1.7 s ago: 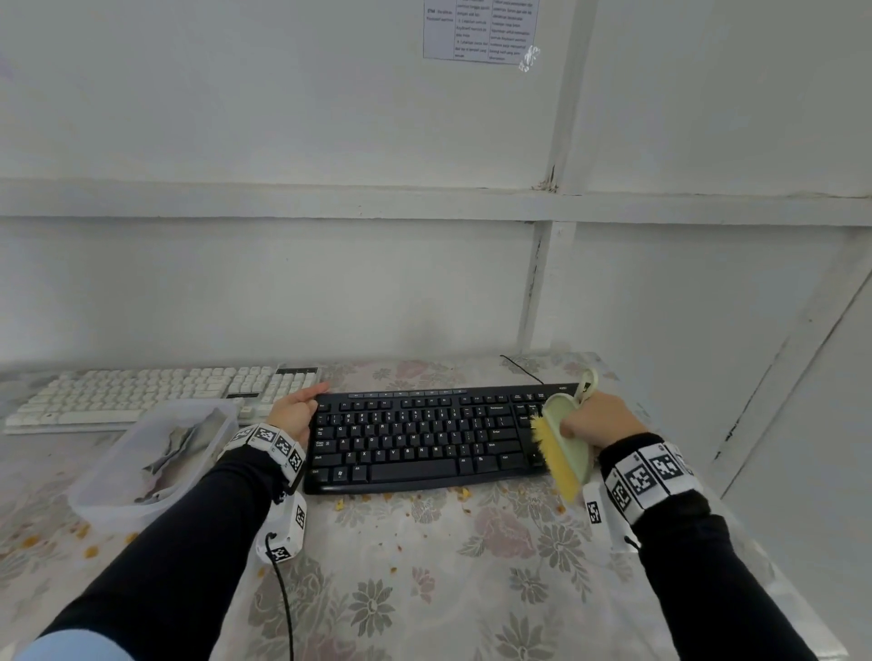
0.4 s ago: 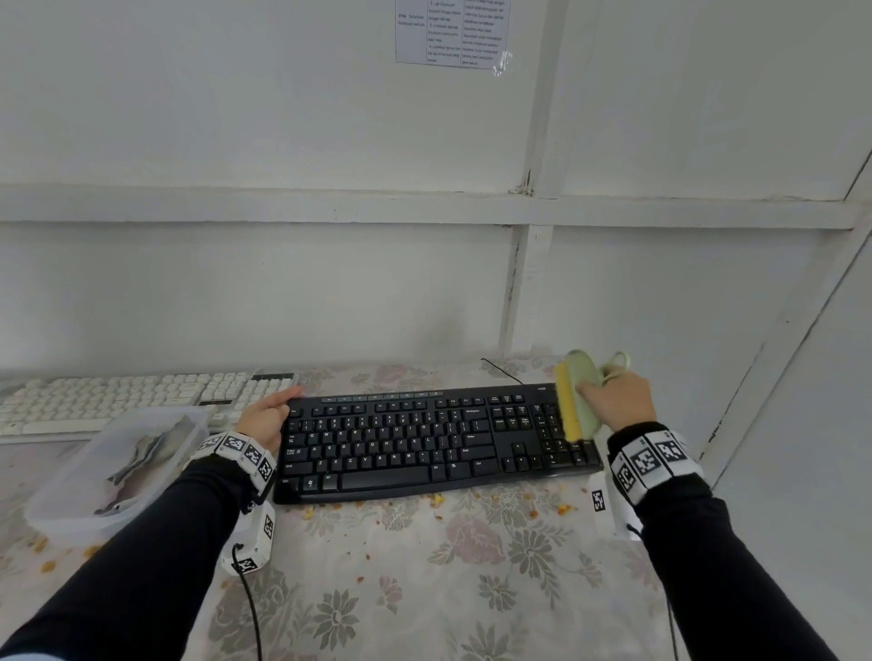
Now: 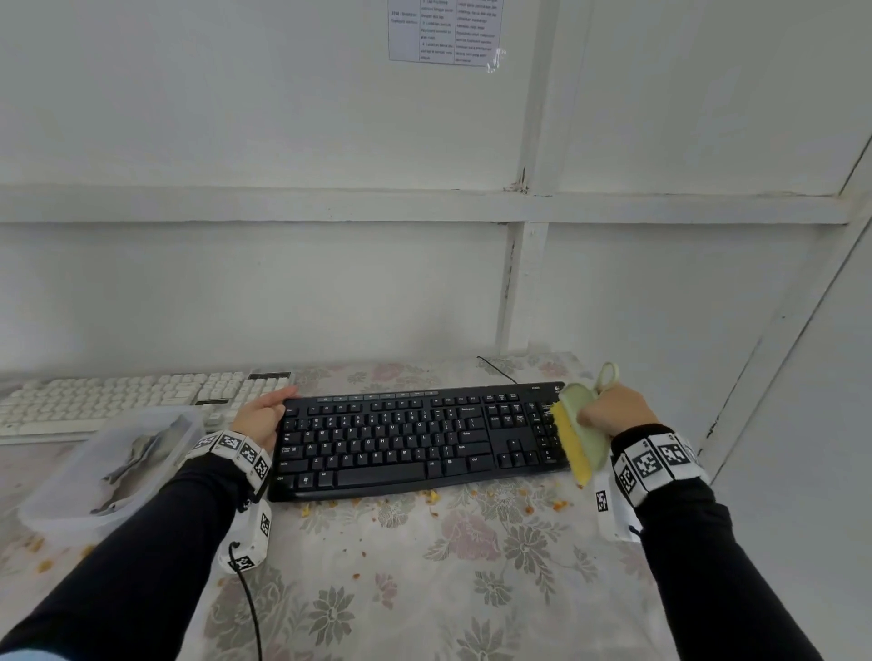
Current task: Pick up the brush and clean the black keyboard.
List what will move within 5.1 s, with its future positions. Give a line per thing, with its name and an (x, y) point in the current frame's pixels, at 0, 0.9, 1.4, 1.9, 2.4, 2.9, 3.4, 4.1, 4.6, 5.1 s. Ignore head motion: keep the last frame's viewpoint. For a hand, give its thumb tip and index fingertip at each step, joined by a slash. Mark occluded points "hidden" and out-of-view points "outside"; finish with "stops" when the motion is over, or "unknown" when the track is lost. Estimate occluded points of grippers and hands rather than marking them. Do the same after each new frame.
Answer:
pale green brush with yellow bristles: (580, 431) (594, 419) (441, 372) (372, 389) (317, 386) (326, 387) (307, 437) (293, 434) (289, 451) (297, 449)
right hand: (587, 415)/(594, 414) (600, 400)/(608, 408) (448, 373)/(446, 367) (381, 381)/(380, 373) (328, 371)/(326, 364) (339, 374)/(334, 362) (302, 390)/(314, 412) (302, 401)/(304, 415) (302, 415)/(304, 424) (305, 417)/(310, 433)

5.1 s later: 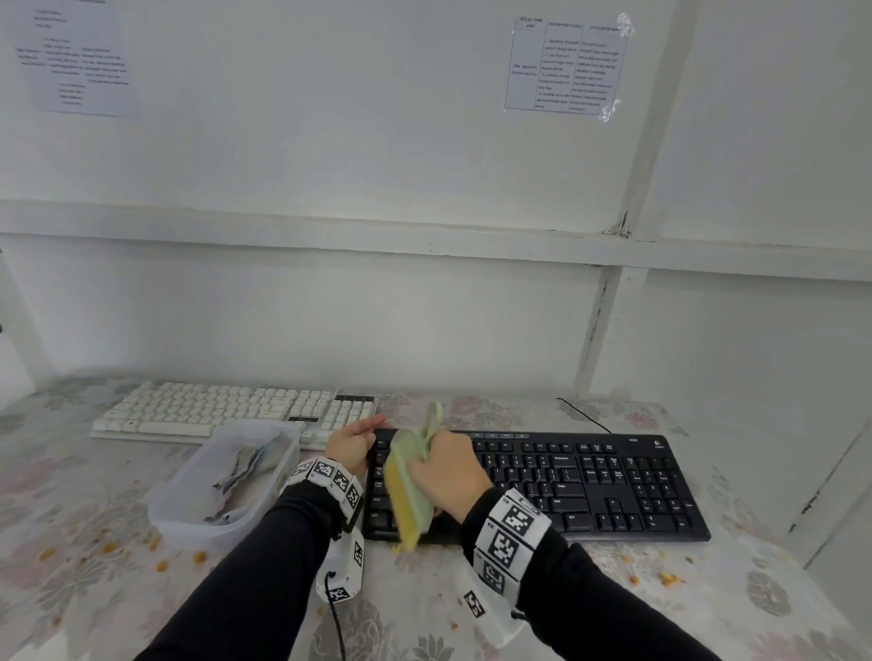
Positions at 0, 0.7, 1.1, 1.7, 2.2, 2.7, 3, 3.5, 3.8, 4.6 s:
pale green brush with yellow bristles: (407, 484) (426, 507) (416, 506) (451, 468) (417, 465) (415, 460) (414, 458) (438, 503) (425, 523) (436, 475)
right hand: (413, 452)/(422, 469) (431, 497)/(431, 488) (429, 501)/(429, 493) (454, 461)/(461, 459) (426, 468)/(426, 456) (424, 467)/(427, 461) (421, 465)/(426, 461) (443, 491)/(436, 473) (439, 514)/(431, 503) (456, 476)/(455, 468)

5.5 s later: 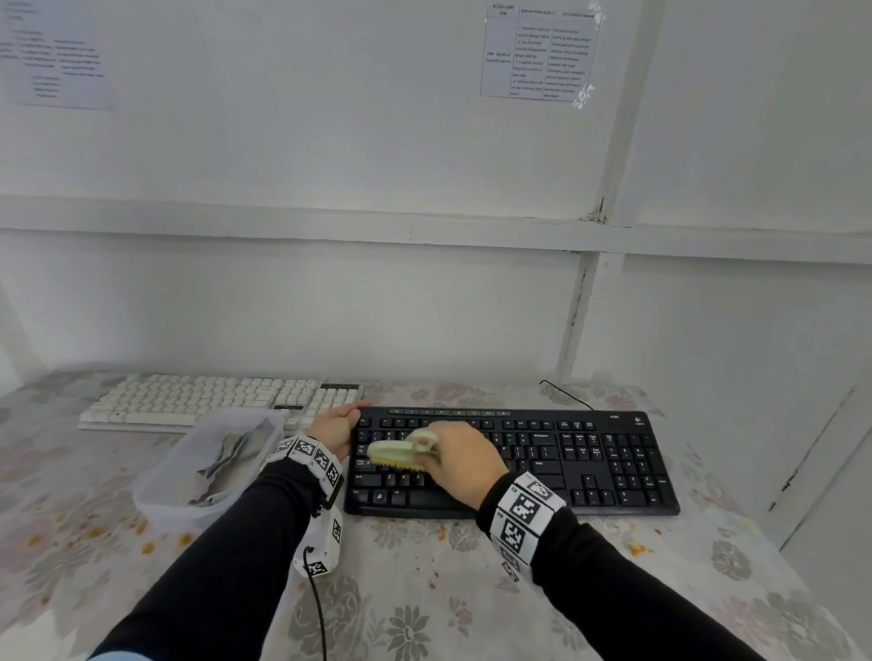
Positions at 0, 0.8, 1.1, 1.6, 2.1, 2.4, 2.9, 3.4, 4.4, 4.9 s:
pale green brush with yellow bristles: (398, 452) (428, 472) (439, 487) (449, 480) (564, 479) (498, 479) (613, 468) (589, 490) (681, 465) (645, 463)
right hand: (413, 450)/(412, 441) (443, 464)/(430, 455) (451, 476)/(439, 472) (464, 478)/(452, 467) (580, 477)/(565, 465) (515, 475)/(503, 463) (633, 466)/(617, 458) (602, 489)/(593, 472) (697, 464)/(689, 442) (646, 436)/(659, 455)

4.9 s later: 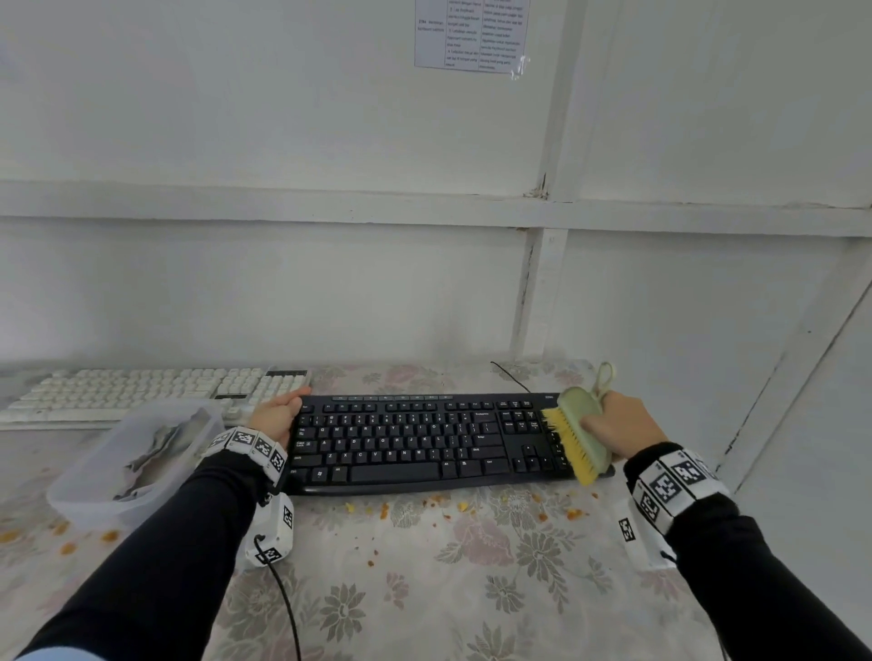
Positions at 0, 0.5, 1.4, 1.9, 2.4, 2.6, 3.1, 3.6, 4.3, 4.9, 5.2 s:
pale green brush with yellow bristles: (579, 431) (496, 416) (419, 408) (373, 409) (325, 422) (316, 432) (303, 432) (329, 421) (380, 446) (434, 454) (445, 407)
right hand: (580, 405)/(592, 422) (506, 401)/(509, 410) (423, 395)/(429, 416) (377, 396)/(380, 415) (331, 394)/(336, 417) (320, 414)/(320, 430) (306, 402)/(305, 425) (331, 403)/(337, 421) (389, 433)/(392, 444) (436, 434)/(441, 443) (450, 400)/(455, 412)

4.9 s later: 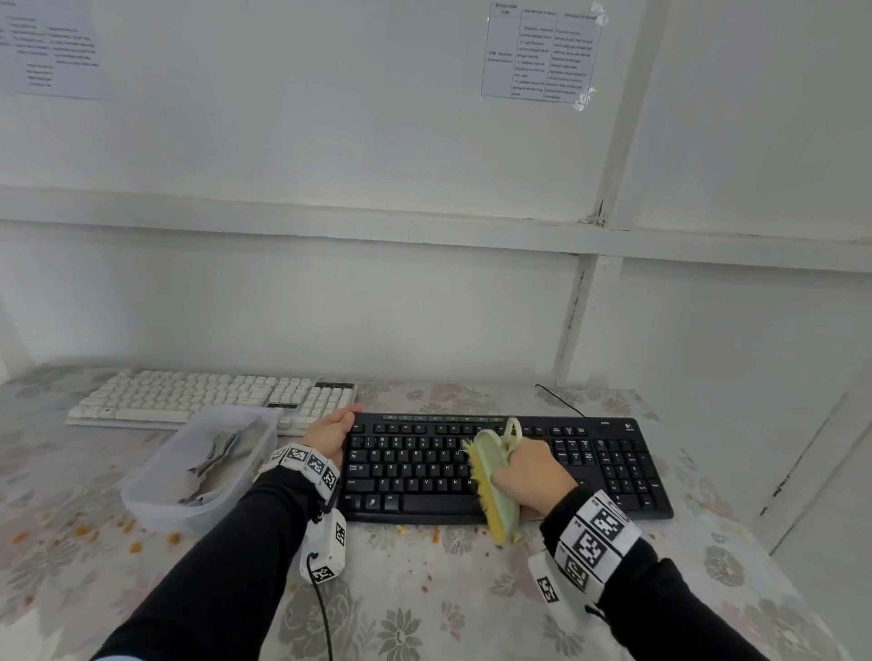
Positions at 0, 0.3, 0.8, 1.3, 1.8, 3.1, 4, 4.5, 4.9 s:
pale green brush with yellow bristles: (493, 482) (505, 434) (519, 455) (557, 494) (537, 481) (635, 505) (664, 460) (684, 496) (588, 455)
right hand: (496, 462)/(502, 472) (510, 427)/(516, 440) (526, 445)/(531, 452) (564, 477)/(567, 477) (545, 463)/(548, 466) (642, 484)/(644, 486) (673, 440)/(682, 462) (693, 475)/(701, 484) (597, 443)/(605, 453)

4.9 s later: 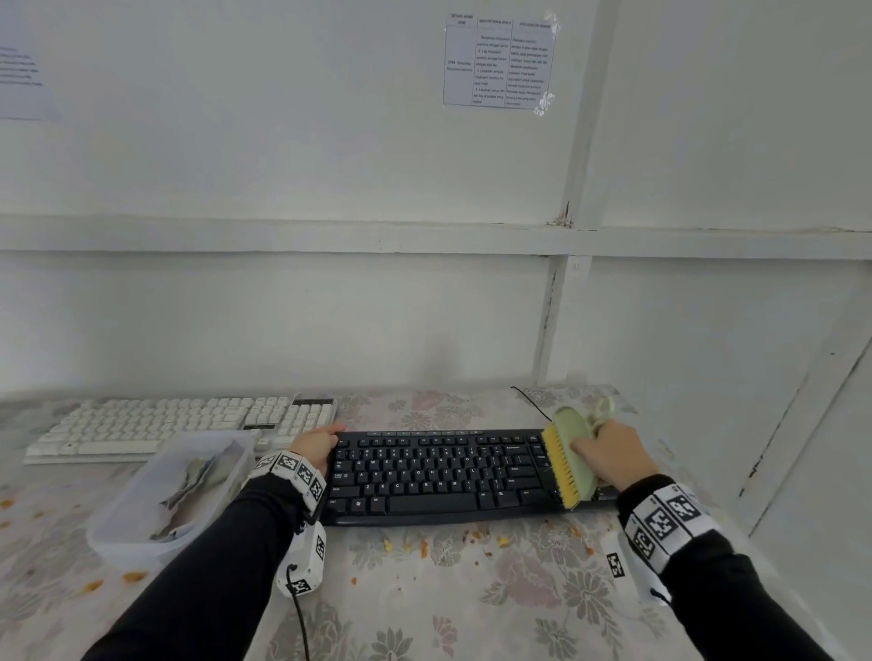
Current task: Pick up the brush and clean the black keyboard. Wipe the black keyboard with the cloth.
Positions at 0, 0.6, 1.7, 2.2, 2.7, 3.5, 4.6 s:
pale green brush with yellow bristles: (570, 455) (535, 448) (413, 418) (268, 428) (222, 441) (217, 473) (192, 485)
black keyboard: (477, 474) (480, 477) (503, 473) stops
gray cloth: (191, 492) (191, 492) (191, 492) (191, 492) (189, 446) (129, 433) (291, 401)
left hand: (332, 446)/(343, 432) (329, 449)/(339, 436) (261, 447)/(267, 434) (203, 488)/(200, 479) (185, 474)/(183, 473) (140, 441)/(111, 447) (292, 402)/(279, 391)
right hand: (577, 442)/(586, 452) (540, 439)/(548, 441) (426, 396)/(428, 395) (277, 403)/(285, 399) (230, 417)/(239, 413) (213, 444)/(241, 434) (301, 384)/(308, 397)

